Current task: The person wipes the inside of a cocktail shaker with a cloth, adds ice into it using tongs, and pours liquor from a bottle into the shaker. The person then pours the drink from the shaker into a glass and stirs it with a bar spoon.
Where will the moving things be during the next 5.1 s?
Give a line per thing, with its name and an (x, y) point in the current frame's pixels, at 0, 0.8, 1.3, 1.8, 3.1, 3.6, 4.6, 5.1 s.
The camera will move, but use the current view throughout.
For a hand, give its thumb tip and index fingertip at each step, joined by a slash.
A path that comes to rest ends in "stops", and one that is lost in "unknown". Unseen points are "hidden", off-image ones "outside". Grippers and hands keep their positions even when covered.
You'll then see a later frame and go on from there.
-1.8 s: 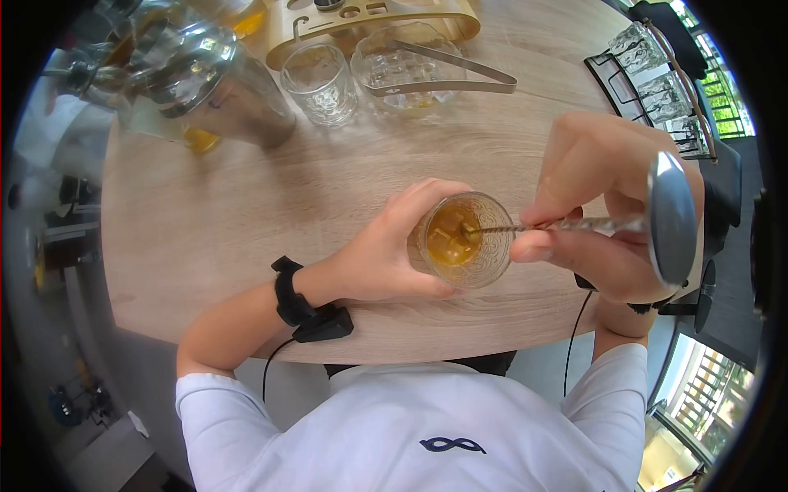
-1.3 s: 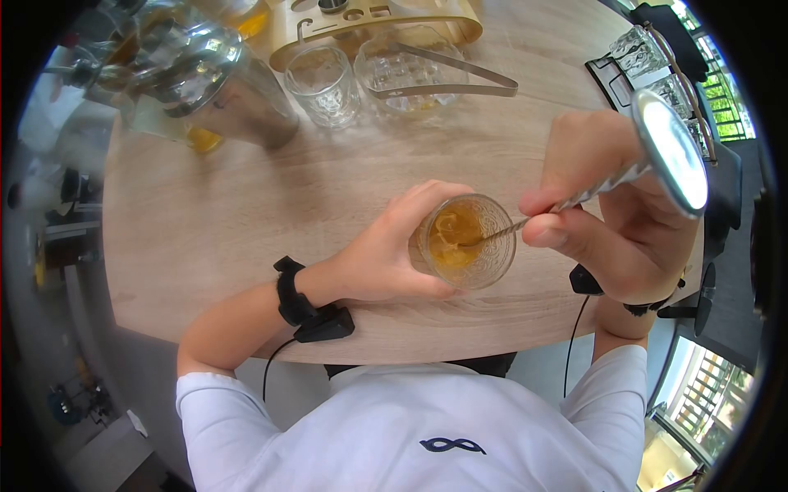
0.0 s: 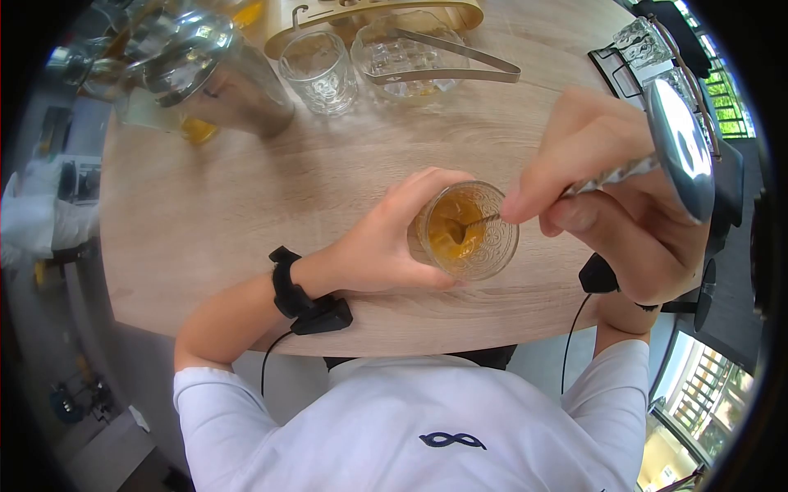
twisted metal bar spoon: (529, 207) (532, 204) (539, 206) (523, 181) (525, 188) (522, 186) (536, 213) (522, 210)
right hand: (536, 214)/(537, 195) (540, 229)/(544, 199) (533, 240)/(575, 202) (559, 156)/(537, 146) (555, 177)/(558, 159) (567, 164)/(551, 147) (537, 252)/(561, 192) (553, 254)/(569, 186)

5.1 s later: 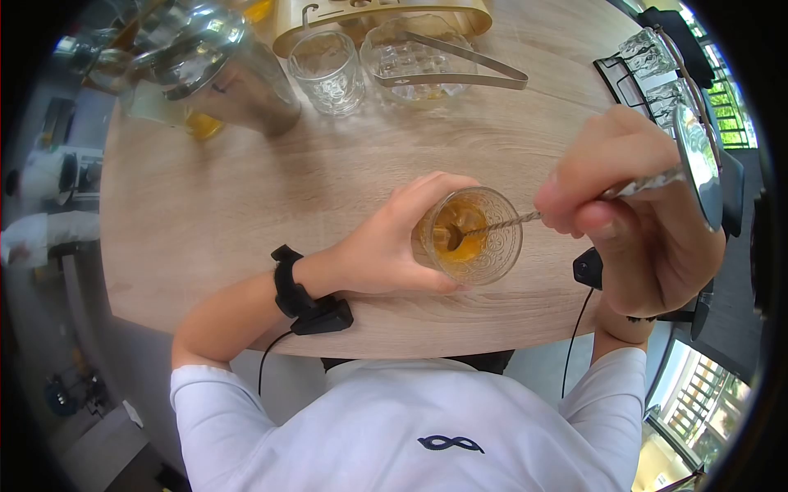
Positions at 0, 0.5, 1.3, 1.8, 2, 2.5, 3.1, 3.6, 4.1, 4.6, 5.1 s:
twisted metal bar spoon: (532, 216) (543, 215) (532, 205) (550, 241) (541, 214) (551, 222) (532, 203) (552, 242) (554, 202) (550, 221) (554, 232)
right hand: (562, 259)/(577, 195) (542, 246)/(581, 195) (556, 256)/(574, 187) (536, 301)/(587, 218) (569, 270)/(579, 196) (539, 280)/(583, 207) (599, 217)/(570, 182) (539, 316)/(591, 223) (620, 237)/(602, 171) (561, 261)/(592, 194) (555, 285)/(593, 200)

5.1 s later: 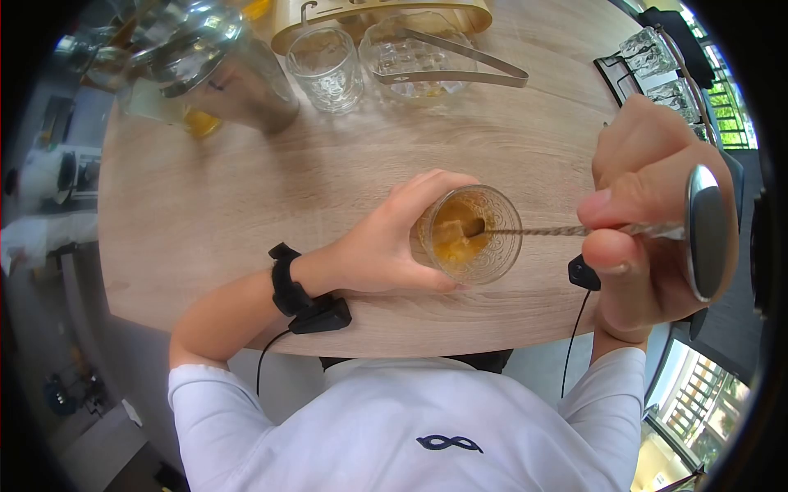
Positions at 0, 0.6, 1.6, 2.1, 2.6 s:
twisted metal bar spoon: (557, 231) (555, 229) (600, 174) (635, 75) (544, 45)
right hand: (558, 286)/(596, 200) (558, 280)/(595, 200) (694, 123)/(688, 117) unknown

